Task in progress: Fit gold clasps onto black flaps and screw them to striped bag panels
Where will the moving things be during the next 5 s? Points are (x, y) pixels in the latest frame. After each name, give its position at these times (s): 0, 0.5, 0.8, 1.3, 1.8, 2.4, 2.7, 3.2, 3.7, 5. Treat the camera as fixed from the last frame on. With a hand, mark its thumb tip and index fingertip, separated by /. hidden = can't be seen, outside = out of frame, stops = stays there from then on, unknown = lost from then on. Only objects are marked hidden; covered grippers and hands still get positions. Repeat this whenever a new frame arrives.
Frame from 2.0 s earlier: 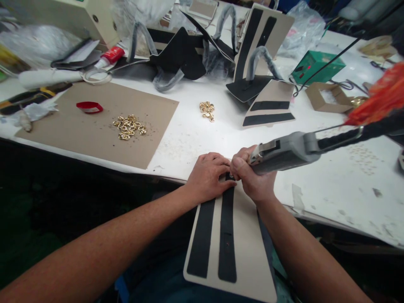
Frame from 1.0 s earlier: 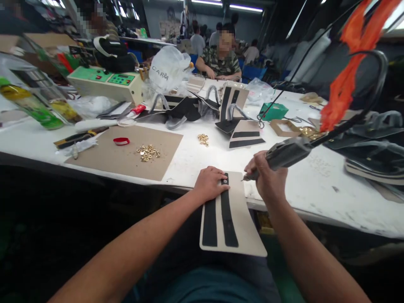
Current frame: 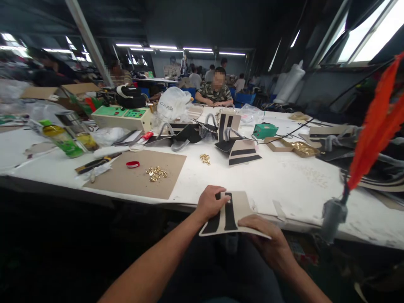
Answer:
striped beige and black bag panel: (230, 215) (215, 217) (200, 218) (198, 220) (216, 208) (244, 217) (255, 220) (263, 228) (262, 246) (242, 219)
gold clasp: hidden hidden hidden (167, 173) (220, 195) (249, 208) (260, 210) (259, 218) (256, 239) hidden
left hand: (229, 196)/(227, 191) (205, 210)/(211, 207) (193, 209)/(199, 210) (186, 205)/(191, 204) (209, 203)/(213, 202) (242, 224)/(244, 211) (265, 246)/(257, 207) (257, 265)/(256, 224) (247, 239)/(248, 216) (234, 215)/(234, 208)
right hand: (246, 232)/(241, 228) (209, 173)/(209, 165) (168, 174)/(170, 176) (171, 172)/(171, 173) (221, 196)/(221, 197) (252, 211)/(254, 212) (268, 226)/(262, 209) (266, 237)/(263, 217) (267, 261)/(259, 235) (242, 214)/(241, 220)

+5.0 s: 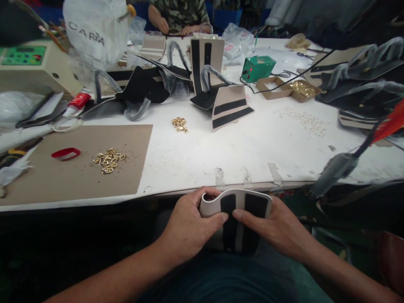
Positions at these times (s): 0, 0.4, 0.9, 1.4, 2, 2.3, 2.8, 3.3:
striped beige and black bag panel: (235, 219) (227, 212) (231, 215) (225, 207) (226, 189) (224, 197) (222, 212) (222, 216)
left hand: (223, 215)/(222, 204) (221, 183)/(217, 175) (220, 180)/(221, 163) (221, 180)/(221, 175) (219, 180)/(219, 174) (219, 180)/(220, 175) (224, 185)/(221, 177) (226, 184)/(222, 177)
right hand: (234, 212)/(232, 217) (227, 180)/(227, 183) (225, 178)/(226, 180) (257, 143)/(255, 144) (278, 117)/(276, 116) (268, 124)/(269, 125) (263, 126)/(261, 129) (225, 181)/(225, 185)

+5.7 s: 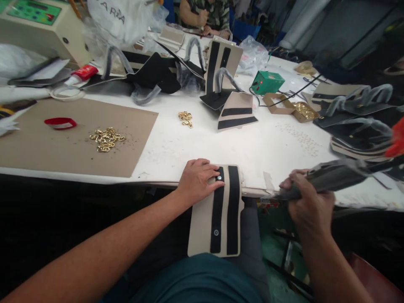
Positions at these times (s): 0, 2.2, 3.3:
grey electric screwdriver: (322, 180) hidden (286, 170)

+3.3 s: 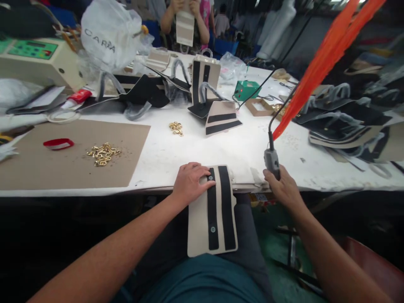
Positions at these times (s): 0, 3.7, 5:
left hand: (213, 182)/(211, 176) (195, 198)/(204, 182) unknown

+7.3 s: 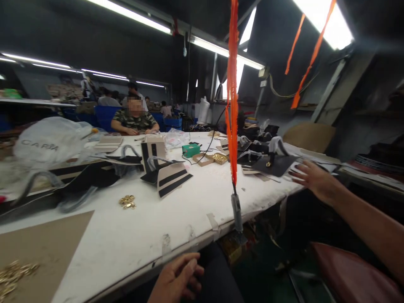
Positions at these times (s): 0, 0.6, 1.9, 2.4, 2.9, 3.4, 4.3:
striped beige and black bag panel: (246, 221) (251, 163) stops
striped beige and black bag panel: (173, 178) (170, 180) (149, 263) (154, 265) (159, 261) (160, 275) (151, 270)
gold clasp: hidden hidden hidden hidden hidden (24, 288) (152, 233)

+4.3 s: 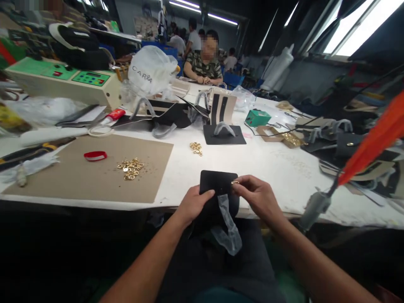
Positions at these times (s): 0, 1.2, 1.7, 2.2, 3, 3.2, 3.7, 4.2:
striped beige and black bag panel: (218, 206) (247, 216) (266, 237) (262, 263) (241, 235) (236, 234) (237, 240) (234, 227)
gold clasp: (234, 182) (256, 207) (261, 227) (270, 258) hidden hidden hidden hidden
left hand: (218, 191)/(219, 189) (250, 217)/(246, 210) (259, 240)/(260, 223) (255, 258)/(224, 207) (240, 211)/(231, 200) (232, 200)/(228, 194) (230, 203)/(231, 187) (231, 202)/(233, 194)
right hand: (235, 184)/(235, 185) (258, 210)/(256, 210) (263, 251)/(270, 222) (287, 285)/(283, 264) (247, 213)/(242, 213) (240, 201)/(240, 205) (238, 200)/(237, 203) (252, 178)/(250, 180)

